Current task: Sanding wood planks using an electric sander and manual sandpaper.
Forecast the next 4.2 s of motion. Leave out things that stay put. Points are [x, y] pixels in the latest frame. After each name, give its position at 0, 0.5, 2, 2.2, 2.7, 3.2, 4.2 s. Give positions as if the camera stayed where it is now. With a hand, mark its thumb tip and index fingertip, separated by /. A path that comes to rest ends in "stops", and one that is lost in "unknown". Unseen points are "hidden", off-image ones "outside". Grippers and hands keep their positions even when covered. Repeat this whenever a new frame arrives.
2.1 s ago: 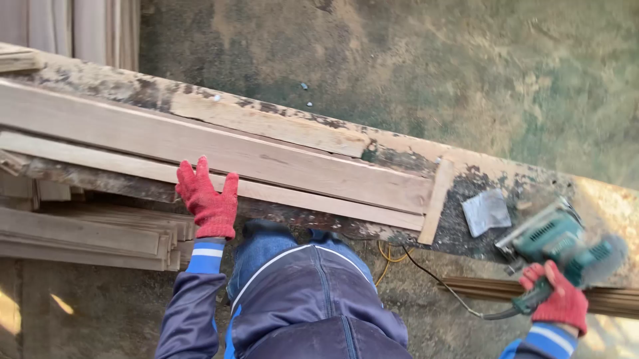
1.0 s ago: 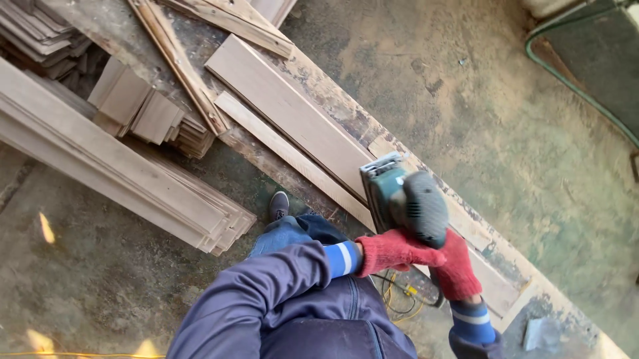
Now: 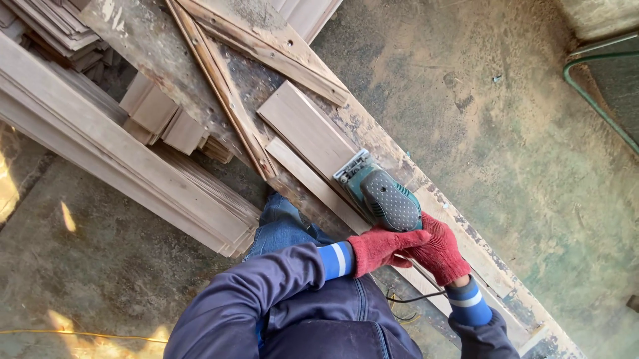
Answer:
teal electric sander: [381, 195] [324, 152] [300, 133] [317, 144] [390, 205] [398, 217] [265, 99]
left hand: [431, 238]/[420, 234] [369, 180]/[366, 182] [336, 162]/[338, 167] [354, 173]/[355, 180] [419, 254]/[409, 254] [298, 200]/[299, 199] [234, 181]/[239, 183]
right hand: [402, 238]/[407, 219] [354, 178]/[358, 178] [327, 178]/[337, 164] [339, 190]/[349, 179] [395, 248]/[405, 244] [395, 260]/[410, 253] [265, 135]/[293, 128]

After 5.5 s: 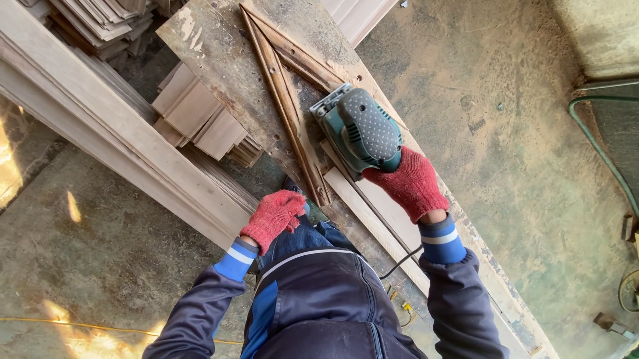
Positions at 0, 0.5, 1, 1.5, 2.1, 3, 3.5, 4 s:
teal electric sander: [360, 130] [395, 177] [469, 243] [482, 269] [419, 198] [386, 157] [443, 223] [494, 302]
left hand: [302, 200]/[302, 200] [375, 240]/[375, 231] [517, 307]/[500, 293] [515, 325]/[499, 308] [461, 241]/[439, 229] [428, 189]/[405, 186] [483, 267]/[456, 255] outside/[502, 344]
right hand: [359, 169]/[381, 160] [393, 205]/[408, 207] [470, 282]/[479, 277] [480, 306]/[482, 302] [425, 256]/[436, 232] [411, 196]/[407, 191] [468, 262]/[451, 253] [494, 344]/[491, 336]

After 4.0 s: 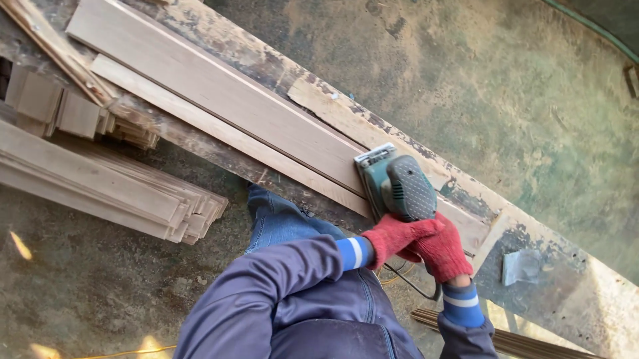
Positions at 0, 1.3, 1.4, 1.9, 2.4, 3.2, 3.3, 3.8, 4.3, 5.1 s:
teal electric sander: [397, 185] [320, 164] [338, 170] [466, 212] [563, 248] [473, 211] [450, 200] [449, 195] [560, 233] [549, 246]
left hand: [443, 224]/[425, 225] [355, 187]/[355, 191] [377, 192]/[374, 197] [525, 251]/[484, 239] [619, 310]/[575, 308] [529, 261]/[491, 253] [501, 242]/[476, 244] [500, 241]/[472, 232] [622, 286]/[574, 280] [624, 301]/[580, 294]
right hand: [415, 228]/[418, 222] [351, 190]/[348, 188] [365, 196]/[364, 194] [505, 250]/[489, 239] [565, 296]/[552, 286] [499, 253]/[481, 242] [474, 241]/[461, 232] [465, 236]/[459, 225] [554, 278]/[553, 272] [564, 289]/[567, 287]

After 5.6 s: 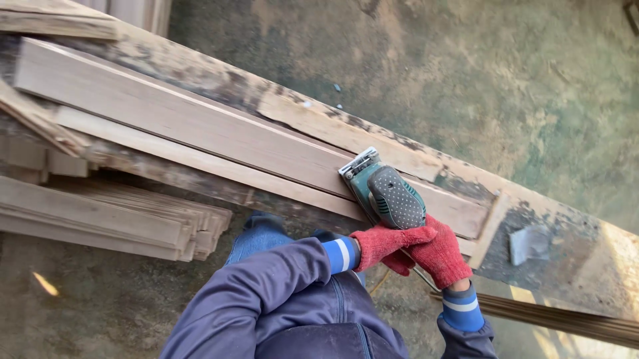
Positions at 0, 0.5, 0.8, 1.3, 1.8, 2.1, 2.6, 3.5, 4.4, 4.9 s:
teal electric sander: [386, 193] [271, 157] [192, 132] [71, 89] outside [51, 97] [200, 129] [364, 222] [538, 256] [575, 264]
left hand: [434, 236]/[419, 237] [311, 187]/[320, 194] [222, 156]/[247, 159] [111, 103]/[137, 102] [11, 82]/[63, 94] [97, 116]/[119, 116] [238, 162]/[252, 160] [401, 282]/[385, 267] [597, 321]/[554, 314] outside/[592, 323]
right hand: [407, 233]/[410, 226] [293, 187]/[303, 185] [218, 171]/[229, 151] [99, 109]/[108, 111] [26, 102]/[55, 105] [81, 128]/[102, 123] [229, 165]/[238, 163] [380, 272]/[380, 264] [516, 300]/[511, 288] [552, 313]/[548, 301]

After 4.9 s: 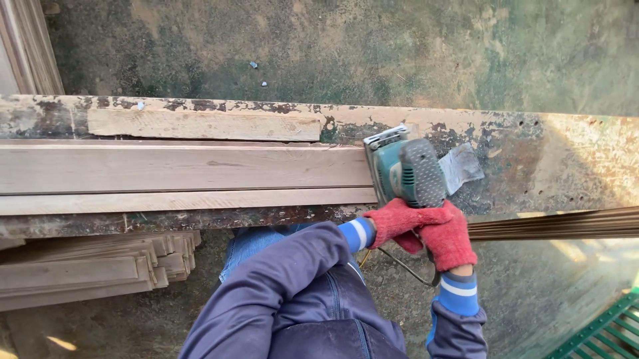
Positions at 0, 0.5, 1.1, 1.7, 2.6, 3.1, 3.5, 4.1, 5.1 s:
teal electric sander: [406, 171] [310, 178] [390, 174] [276, 189] [19, 212] outside outside outside [41, 213]
left hand: [453, 218]/[432, 226] [360, 212]/[349, 210] [431, 218]/[416, 229] [291, 236]/[292, 241] outside [83, 265]/[96, 255] [44, 268]/[49, 256] [48, 271]/[56, 259] [71, 263]/[79, 252]
right hand: [401, 228]/[402, 217] [336, 217]/[342, 208] [387, 223]/[395, 214] [295, 227]/[315, 209] [37, 252]/[74, 222] outside outside outside [52, 247]/[80, 238]

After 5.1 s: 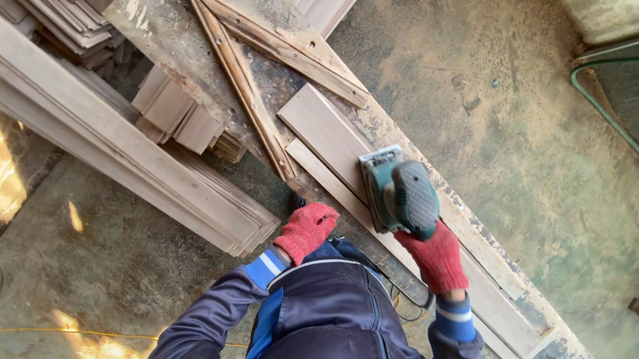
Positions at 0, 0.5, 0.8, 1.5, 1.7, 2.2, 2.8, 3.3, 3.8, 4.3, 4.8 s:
teal electric sander: [401, 194] [418, 211] [376, 170] [327, 121] [348, 129] [423, 205] [494, 299] [492, 283] [502, 293] outside outside
left hand: [333, 221]/[337, 215] [332, 228]/[335, 224] [335, 224]/[336, 219] [331, 216]/[331, 211] [334, 218]/[333, 213] [361, 244]/[363, 238] [428, 306]/[424, 299] [447, 316]/[438, 302] [522, 356]/[493, 340] outside outside
right hand: [392, 224]/[406, 231] [410, 251]/[422, 244] [368, 207]/[392, 204] [327, 159]/[351, 150] [348, 173]/[371, 165] [411, 236]/[426, 238] [471, 326]/[479, 340] [482, 315]/[489, 321] [499, 339]/[506, 329] outside outside

